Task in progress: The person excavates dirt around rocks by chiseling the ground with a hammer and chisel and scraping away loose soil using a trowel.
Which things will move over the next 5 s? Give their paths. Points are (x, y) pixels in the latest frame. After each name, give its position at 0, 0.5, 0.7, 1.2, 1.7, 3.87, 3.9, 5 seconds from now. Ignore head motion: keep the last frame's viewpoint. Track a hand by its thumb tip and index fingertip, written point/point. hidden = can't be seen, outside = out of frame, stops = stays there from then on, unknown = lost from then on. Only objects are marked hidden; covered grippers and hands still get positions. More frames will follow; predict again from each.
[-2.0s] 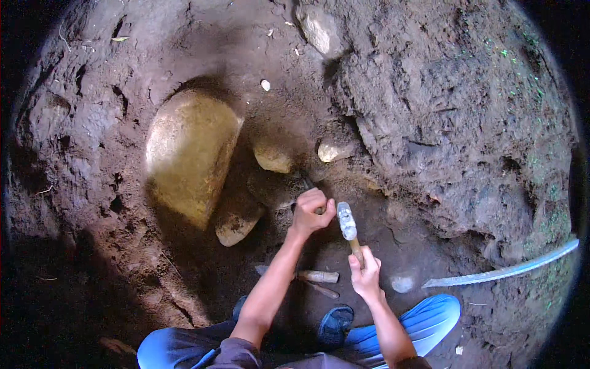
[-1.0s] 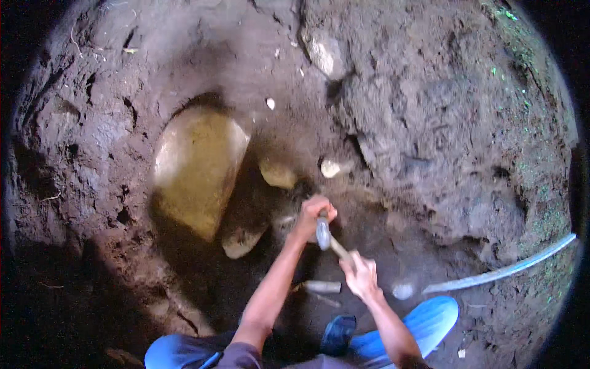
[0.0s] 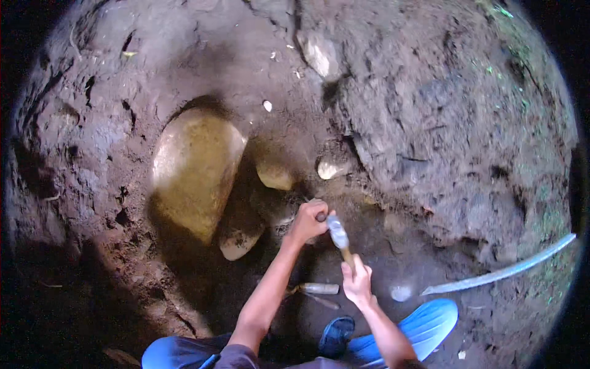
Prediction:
hammer with wooden handle: (344, 247) (365, 244) (363, 244) (363, 246) (350, 245) (346, 264) (343, 264) (334, 258)
metal chisel: (315, 210) (315, 201) (310, 201) (289, 191) (281, 190) (315, 217) (315, 216) (313, 212)
left hand: (335, 213)/(323, 216) (340, 202)/(336, 210) (331, 207)/(327, 215) (283, 179)/(288, 199) (263, 187)/(270, 213) (333, 223)/(325, 231) stops
right hand: (344, 263)/(349, 261) (355, 259)/(359, 264) (355, 259)/(359, 261) (357, 263)/(362, 263) (347, 261)/(354, 261) (343, 278)/(349, 275) (342, 278)/(348, 276) (337, 280)/(346, 275)

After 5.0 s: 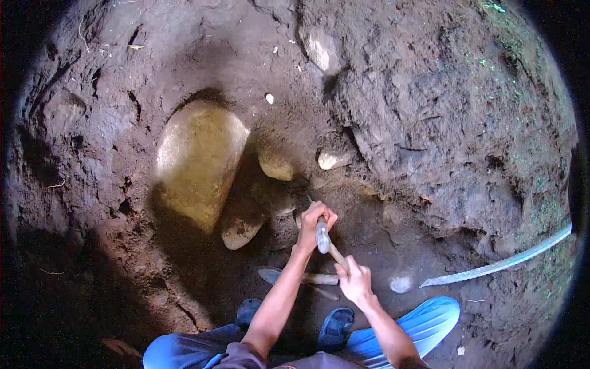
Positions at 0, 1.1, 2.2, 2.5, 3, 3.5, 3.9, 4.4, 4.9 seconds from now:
hammer with wooden handle: (333, 250) (346, 265) (349, 257) (338, 248) (358, 256) (374, 267) (348, 248) (341, 250) (377, 259)
metal chisel: (313, 205) (318, 212) (321, 212) (318, 208) (325, 210) (330, 210) (315, 211) stops
left hand: (334, 215)/(324, 220) (337, 216)/(326, 220) (339, 217)/(329, 219) (339, 216)/(329, 218) (342, 213)/(333, 216) (344, 213)/(336, 215) (339, 215)/(331, 216) (335, 218)/(327, 220) (329, 219)/(322, 228)
right hand: (336, 272)/(344, 267) (339, 274)/(348, 271) (344, 269)/(349, 269) (342, 268)/(348, 264) (348, 268)/(352, 263) (356, 267)/(357, 261) (351, 268)/(353, 261) (347, 269)/(350, 270) (367, 269)/(366, 271)

